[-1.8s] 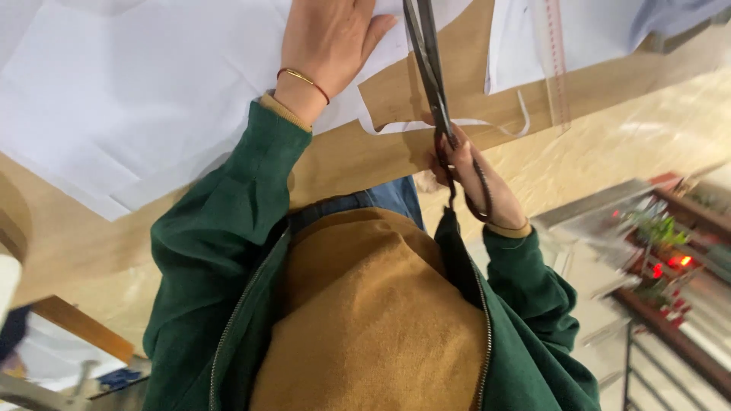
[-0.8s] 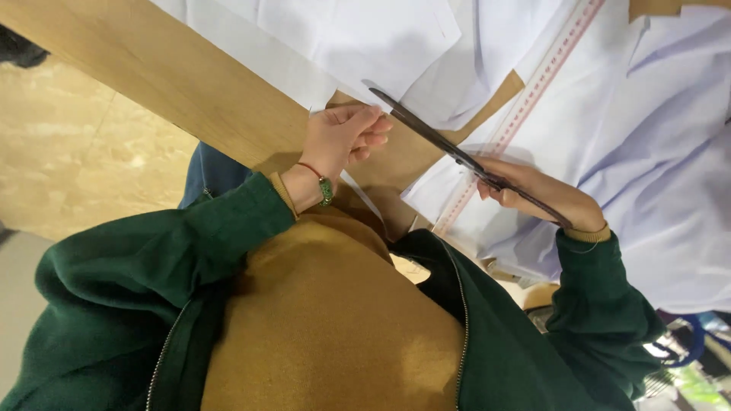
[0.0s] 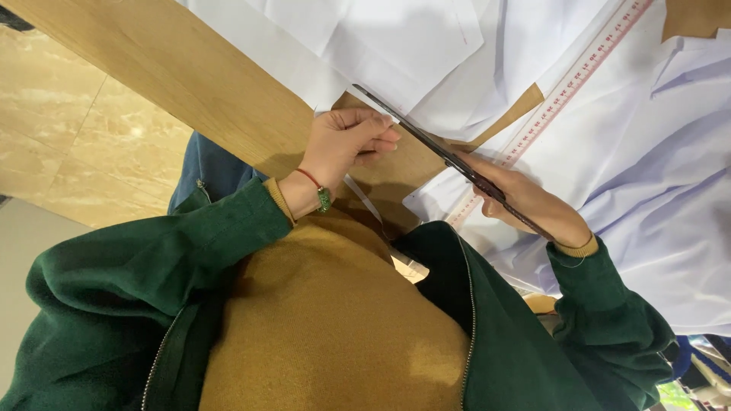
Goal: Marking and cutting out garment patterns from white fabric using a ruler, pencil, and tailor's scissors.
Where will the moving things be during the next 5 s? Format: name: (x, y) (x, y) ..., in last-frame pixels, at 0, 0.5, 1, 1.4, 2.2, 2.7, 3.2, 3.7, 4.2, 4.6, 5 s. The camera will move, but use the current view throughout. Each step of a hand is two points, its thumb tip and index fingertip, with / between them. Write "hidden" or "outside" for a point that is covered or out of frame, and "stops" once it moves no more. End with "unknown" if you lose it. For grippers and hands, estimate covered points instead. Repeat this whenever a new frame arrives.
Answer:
large dark tailor's scissors: (453, 160) (446, 154) (432, 143) (398, 113) (362, 80) (348, 71) (330, 63) (297, 34) outside outside outside
long white fabric edge strip: (246, 29) (246, 33) (242, 32) (238, 27) (218, 11) (218, 10) (222, 7) outside outside outside outside
left hand: (390, 120)/(392, 122) (390, 122)/(391, 125) (389, 126)/(393, 129) (391, 129)/(393, 131) (393, 132)/(396, 132) (393, 135)/(396, 136) (394, 137)/(397, 138) (395, 140)/(399, 141) (389, 142)/(396, 143) (386, 140)/(394, 148) (390, 144)/(396, 151)
right hand: (474, 195)/(447, 145) (464, 195)/(446, 148) (444, 185)/(431, 141) (414, 153)/(402, 134) (367, 113)/(371, 108) (342, 110)/(355, 96) (330, 98)/(347, 96) (299, 64)/(321, 73) (244, 33)/(283, 54) (185, 12)/(261, 55) outside/(201, 17)

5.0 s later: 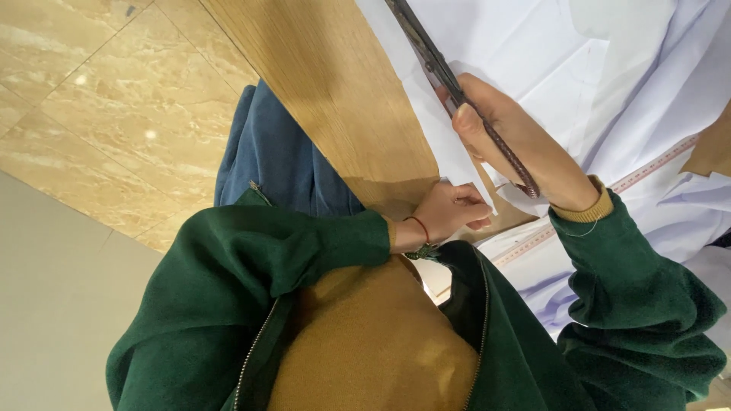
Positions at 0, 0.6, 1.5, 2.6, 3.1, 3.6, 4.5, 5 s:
large dark tailor's scissors: (437, 60) (419, 26) (414, 45) (187, 3) (204, 10) outside outside outside
long white fabric edge strip: (386, 29) (387, 17) (383, 9) (401, 54) stops
left hand: (489, 211)/(489, 216) (492, 211)/(491, 216) (483, 228)/(464, 229) outside unknown
right hand: (456, 105)/(434, 115) (438, 76)/(425, 95) (426, 92)/(415, 107) (159, 84)/(167, 18) (185, 84)/(186, 31) outside outside outside

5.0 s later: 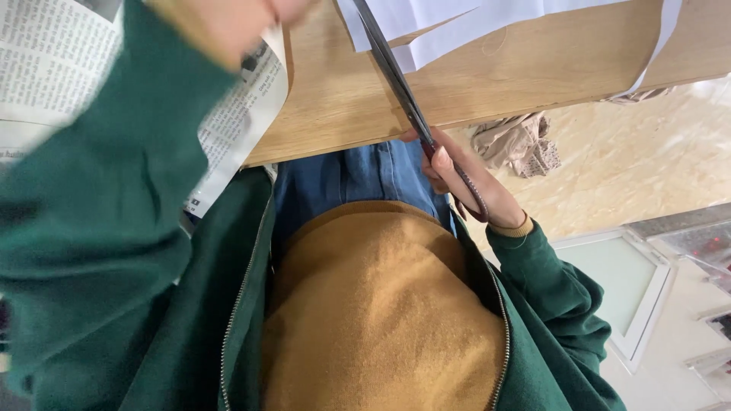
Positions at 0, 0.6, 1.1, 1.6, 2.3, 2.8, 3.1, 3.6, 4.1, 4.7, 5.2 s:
large dark tailor's scissors: (416, 116) (415, 123) (415, 116) (411, 103) (404, 89) (404, 80) (538, 92) outside outside outside outside
left hand: outside/(327, 44) (343, 7)/outside (345, 14)/(359, 2) (345, 15)/(357, 21) (347, 15)/(350, 51) (341, 12)/(346, 33) (385, 21)/(366, 16) outside outside outside outside
right hand: (437, 142)/(403, 145) (438, 157)/(401, 147) (435, 149)/(398, 143) (427, 143)/(400, 138) (417, 129)/(393, 127) (426, 129)/(399, 123) (596, 163)/(518, 132) outside outside outside outside

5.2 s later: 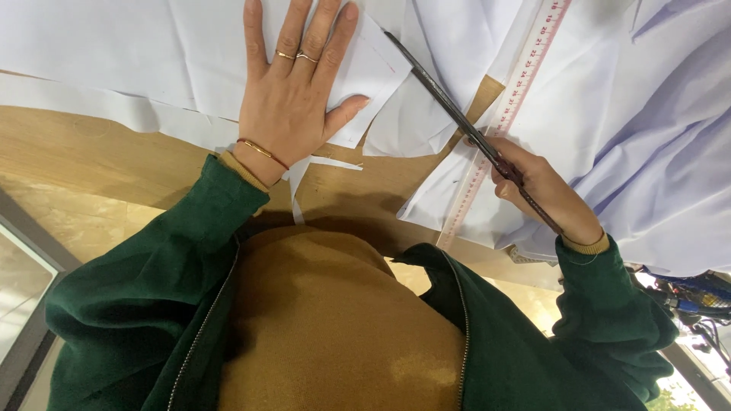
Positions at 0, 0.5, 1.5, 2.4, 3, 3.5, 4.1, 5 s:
large dark tailor's scissors: (471, 130) (465, 117) (445, 102) (431, 81) (425, 77) (457, 57) outside outside
left hand: (376, 95)/(354, 8) (376, 95)/(345, 4) (361, 68)/outside (362, 63)/outside (360, 62)/outside (358, 73)/outside (326, 74)/outside (322, 85)/outside
right hand: (490, 172)/(471, 143) (486, 163)/(466, 120) (467, 152)/(442, 130) (455, 128)/(431, 126) (439, 130)/(433, 124) (487, 125)/(466, 90) (571, 3)/outside outside

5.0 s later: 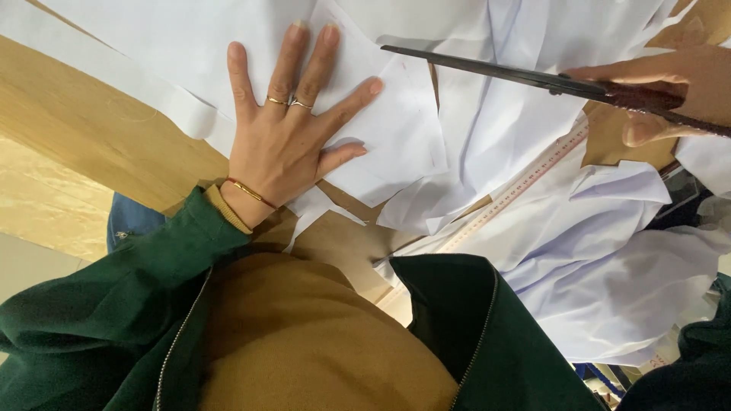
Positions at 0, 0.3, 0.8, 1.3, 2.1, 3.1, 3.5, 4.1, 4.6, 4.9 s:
large dark tailor's scissors: (560, 85) (562, 85) (561, 87) (563, 89) (543, 106) (514, 127) (480, 135) (470, 138) (449, 133) (445, 131)
left hand: (379, 157)/(384, 82) (379, 157)/(386, 81) (382, 155)/(387, 82) (383, 158)/(388, 85) (384, 152)/(373, 63) (383, 146)/(368, 53) stops
right hand: (611, 136)/(570, 78) (614, 146)/(573, 75) (613, 141)/(571, 79) (614, 143)/(577, 81) (588, 153)/(556, 113) (531, 169)/(507, 156) (508, 180)/(472, 162) (498, 186)/(461, 170) (460, 175)/(440, 164) (461, 177)/(438, 163)

